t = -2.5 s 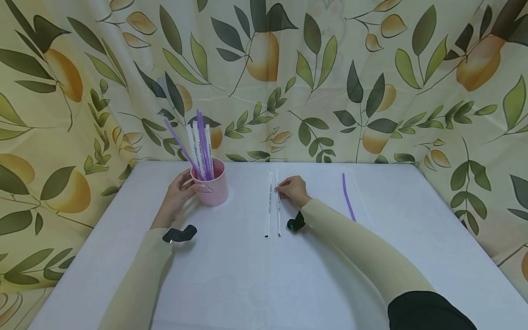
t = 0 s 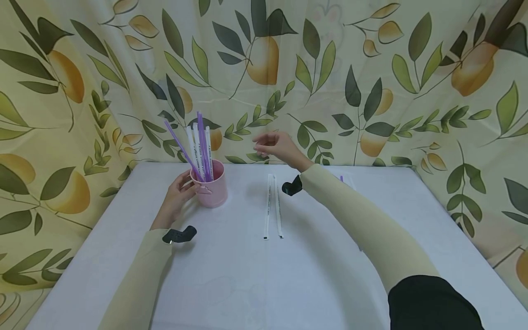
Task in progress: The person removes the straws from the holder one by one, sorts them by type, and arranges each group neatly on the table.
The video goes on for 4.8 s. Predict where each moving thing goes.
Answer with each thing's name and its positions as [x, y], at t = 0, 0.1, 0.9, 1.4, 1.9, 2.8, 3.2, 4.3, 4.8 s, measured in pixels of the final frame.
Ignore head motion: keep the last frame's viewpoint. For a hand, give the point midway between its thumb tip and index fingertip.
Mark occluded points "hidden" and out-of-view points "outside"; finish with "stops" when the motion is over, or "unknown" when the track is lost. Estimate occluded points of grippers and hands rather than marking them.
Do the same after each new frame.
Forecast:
purple straw: [183, 149] [183, 149] [183, 149] [183, 149] [183, 149] [178, 158] [177, 161] [186, 132] [199, 116]
right hand: [264, 146] [260, 144] [231, 142] [212, 147] [200, 155] [196, 165] [195, 169] [200, 144] [208, 123]

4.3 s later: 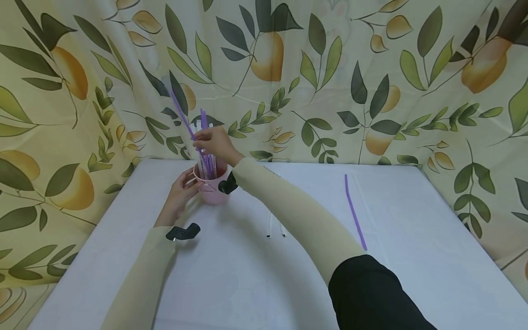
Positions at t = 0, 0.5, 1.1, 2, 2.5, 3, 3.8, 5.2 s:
purple straw: [189, 129] [202, 114] [226, 111] [287, 132] [331, 148] [357, 166] [365, 198] [364, 208]
right hand: [203, 141] [212, 121] [234, 117] [295, 138] [337, 149] [362, 165] [370, 193] [369, 204]

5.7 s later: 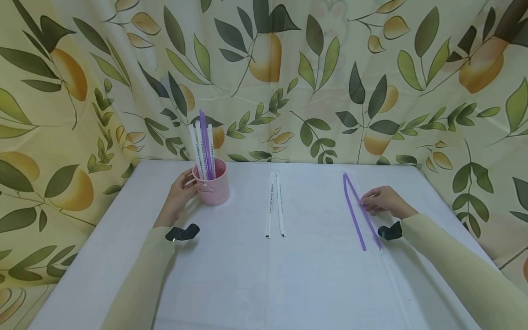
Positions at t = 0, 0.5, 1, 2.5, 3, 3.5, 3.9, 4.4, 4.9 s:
purple straw: [363, 210] [350, 202] stops
right hand: [370, 201] [369, 193] [364, 178] [295, 144] [270, 138] [251, 137] [237, 140] [225, 145] [221, 149]

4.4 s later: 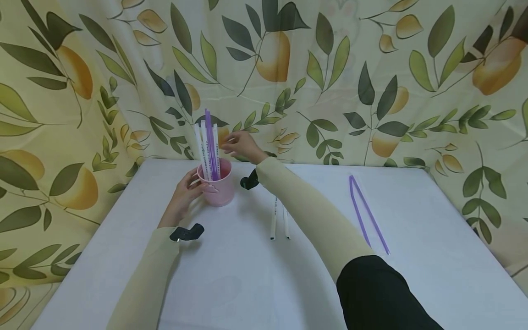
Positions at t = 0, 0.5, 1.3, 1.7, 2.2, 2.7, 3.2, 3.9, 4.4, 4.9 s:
white paper-wrapped straw: [217, 154] [217, 154] [218, 152] [218, 149] [220, 145] [222, 133] [232, 119] [254, 126] [274, 144] [293, 167]
right hand: [231, 145] [226, 150] [227, 148] [227, 143] [227, 135] [231, 119] [241, 105] [261, 112] [281, 129] [301, 151]

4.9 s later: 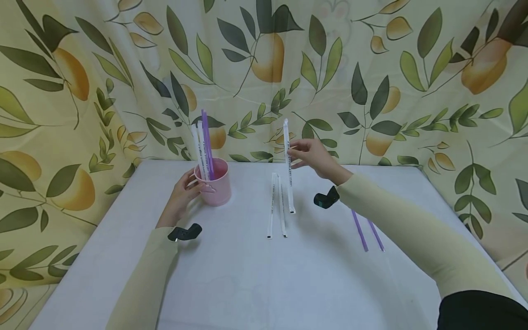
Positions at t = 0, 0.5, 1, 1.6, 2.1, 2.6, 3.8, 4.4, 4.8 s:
white paper-wrapped straw: [289, 166] [300, 185] [299, 196] [296, 199] [294, 202] [292, 204] stops
right hand: [296, 150] [307, 167] [306, 179] [303, 183] [300, 186] [298, 188] [307, 172] [300, 151] [286, 139]

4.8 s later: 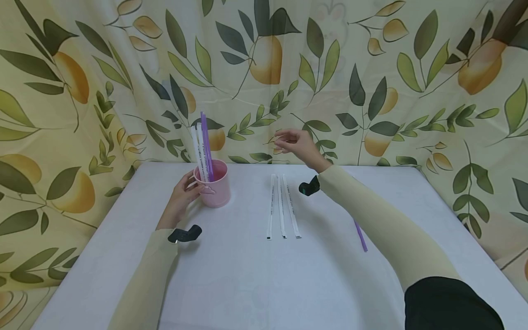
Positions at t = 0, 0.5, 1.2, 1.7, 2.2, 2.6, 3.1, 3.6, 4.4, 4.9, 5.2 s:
purple straw: [209, 150] [209, 150] [209, 150] [209, 150] [209, 150] [209, 150] [208, 150] [208, 148] [211, 142] [214, 130] [218, 124]
right hand: [285, 140] [267, 133] [242, 136] [233, 142] [227, 146] [219, 149] [217, 151] [217, 149] [219, 139] [222, 125] [225, 119]

